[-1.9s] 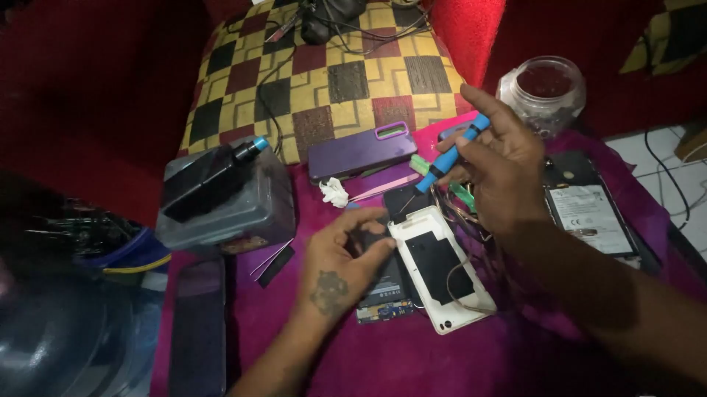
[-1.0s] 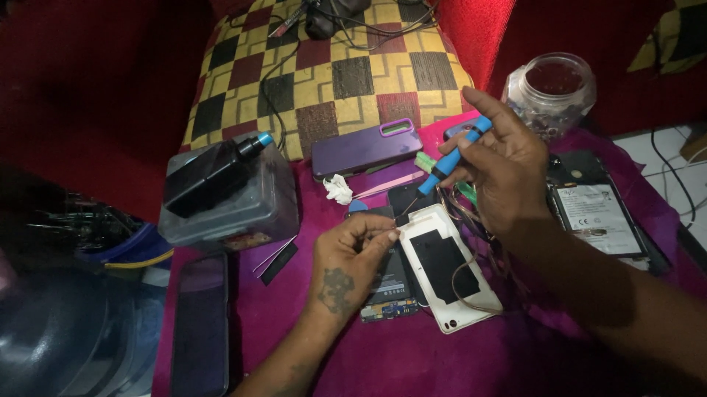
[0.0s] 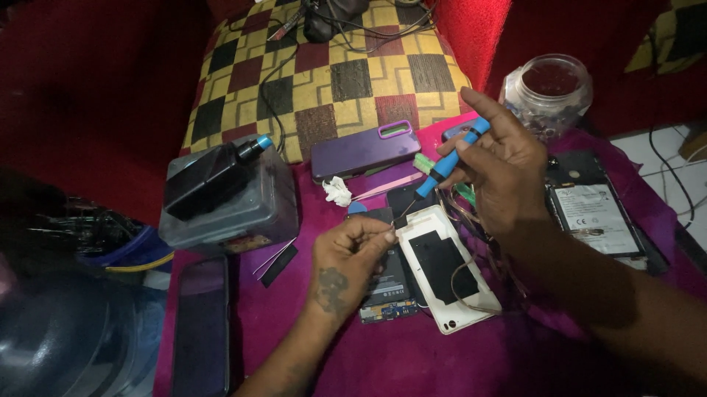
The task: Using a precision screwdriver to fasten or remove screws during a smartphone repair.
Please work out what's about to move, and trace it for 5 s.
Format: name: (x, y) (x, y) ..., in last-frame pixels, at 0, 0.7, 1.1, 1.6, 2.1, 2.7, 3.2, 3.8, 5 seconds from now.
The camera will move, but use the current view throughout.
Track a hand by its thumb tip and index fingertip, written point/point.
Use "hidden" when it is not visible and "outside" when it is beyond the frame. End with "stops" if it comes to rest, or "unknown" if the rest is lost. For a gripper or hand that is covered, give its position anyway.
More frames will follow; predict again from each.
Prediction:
left hand: (389, 237)/(389, 239) (387, 236)/(390, 233) (386, 235)/(389, 232) (385, 235)/(388, 229) (385, 232)/(388, 228) (384, 233)/(386, 230) (382, 231)/(384, 227) (378, 231)/(387, 227) (372, 223)/(384, 239)
right hand: (463, 146)/(466, 93) (473, 156)/(481, 89) (472, 155)/(479, 89) (472, 154)/(482, 87) (469, 158)/(479, 92) (465, 159)/(477, 95) (463, 157)/(470, 103) (471, 153)/(486, 92) (468, 162)/(481, 98)

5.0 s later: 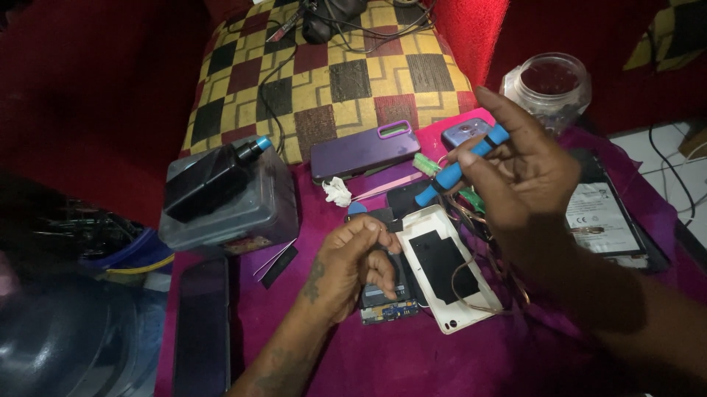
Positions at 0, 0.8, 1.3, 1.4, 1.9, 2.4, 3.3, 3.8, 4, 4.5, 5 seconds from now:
opened black phone with black battery: (382, 276) (382, 276) (382, 276) (382, 276) (382, 276) (382, 276) (381, 267) (380, 268) (373, 262) (365, 251) (356, 241)
left hand: (371, 224)/(384, 240) (372, 227)/(384, 240) (375, 228)/(384, 240) (375, 227)/(384, 239) (380, 231)/(386, 239) (375, 228)/(384, 237) (364, 237)/(341, 198) (380, 259)/(349, 186) (367, 249)/(342, 188) (352, 231)/(353, 217) (358, 238)/(345, 201)
right hand: (467, 161)/(479, 97) (466, 162)/(479, 101) (463, 162)/(479, 101) (464, 162)/(478, 100) (462, 160)/(478, 100) (457, 165)/(477, 109) (469, 146)/(485, 89) (461, 147)/(475, 91) (465, 152)/(481, 88) (466, 154)/(479, 92) (463, 160)/(476, 109)

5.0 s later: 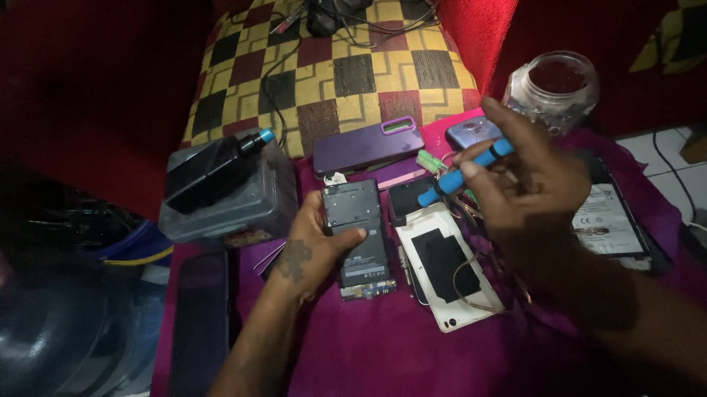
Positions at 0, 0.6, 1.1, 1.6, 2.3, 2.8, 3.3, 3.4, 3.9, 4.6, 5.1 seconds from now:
blue precision screwdriver: (455, 179) (447, 188) (449, 189) (444, 192) (442, 191) (440, 194) (439, 196) (437, 198) (422, 212) (412, 217) (411, 208)
opened black phone with black battery: (359, 239) (360, 238) (363, 237) (367, 240) (372, 246) (373, 248) (373, 249) (373, 249) (377, 251) stops
left hand: (361, 236)/(348, 199) (359, 236)/(355, 199) (364, 239)/(361, 207) (369, 241)/(364, 205) (375, 245)/(366, 211) (377, 244)/(367, 212) (377, 245)/(368, 212) (377, 244)/(368, 210) (380, 245)/(371, 216) stops
right hand: (471, 160)/(486, 108) (464, 167)/(483, 128) (470, 170)/(484, 125) (465, 177)/(475, 130) (463, 173)/(471, 130) (458, 175)/(468, 133) (460, 178)/(465, 136) (455, 182)/(460, 140) (430, 209)/(434, 175) (416, 219)/(409, 193) (424, 199)/(405, 175)

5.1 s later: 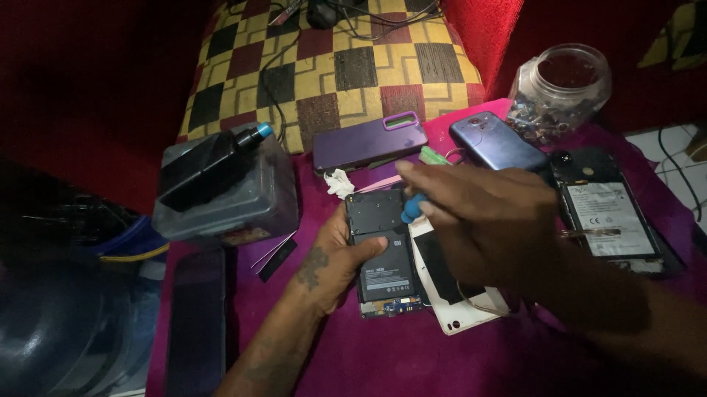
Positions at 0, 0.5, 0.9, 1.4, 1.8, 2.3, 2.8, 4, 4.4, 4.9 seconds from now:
right hand: (430, 195)/(411, 170) (416, 197)/(403, 171) (427, 193)/(410, 172) (424, 194)/(405, 169) (427, 194)/(404, 172) (416, 201)/(404, 179) (428, 191)/(402, 172) (420, 194)/(404, 174) (428, 200)/(406, 167) (422, 195)/(405, 172)

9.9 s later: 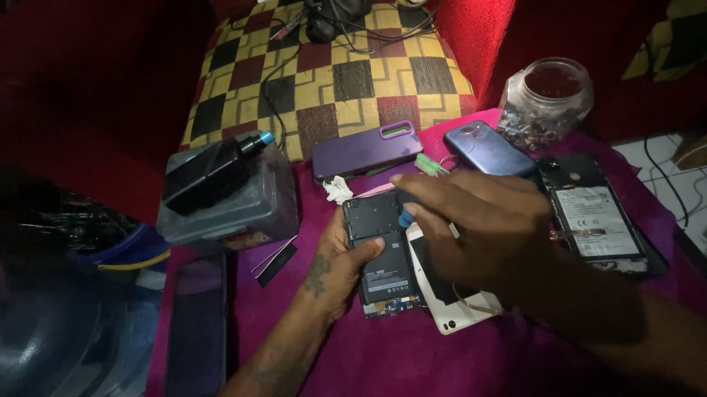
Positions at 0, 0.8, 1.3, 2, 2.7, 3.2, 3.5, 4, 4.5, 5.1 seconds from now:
blue precision screwdriver: (407, 217) (429, 194) (456, 172) (463, 159) (462, 158) (464, 151) (466, 152) (468, 150) (466, 159) (461, 166)
opened black phone with black battery: (382, 253) (384, 251) (384, 251) (378, 253) (375, 274) (384, 286) stops
left hand: (381, 248)/(374, 212) (379, 247)/(372, 209) (382, 249)/(374, 209) (372, 246)/(364, 196) (357, 236)/(357, 211) (391, 219)/(374, 197) (428, 222)/(415, 204) (418, 219)/(420, 219) (399, 207)/(409, 201) (424, 224)/(430, 213)
right hand: (421, 200)/(408, 184) (448, 180)/(436, 147) (467, 144)/(467, 103) (478, 129)/(469, 92) (468, 132)/(465, 96) (473, 128)/(467, 91) (475, 129)/(471, 91) (479, 129)/(474, 88) (471, 132)/(469, 95) (476, 140)/(451, 99)

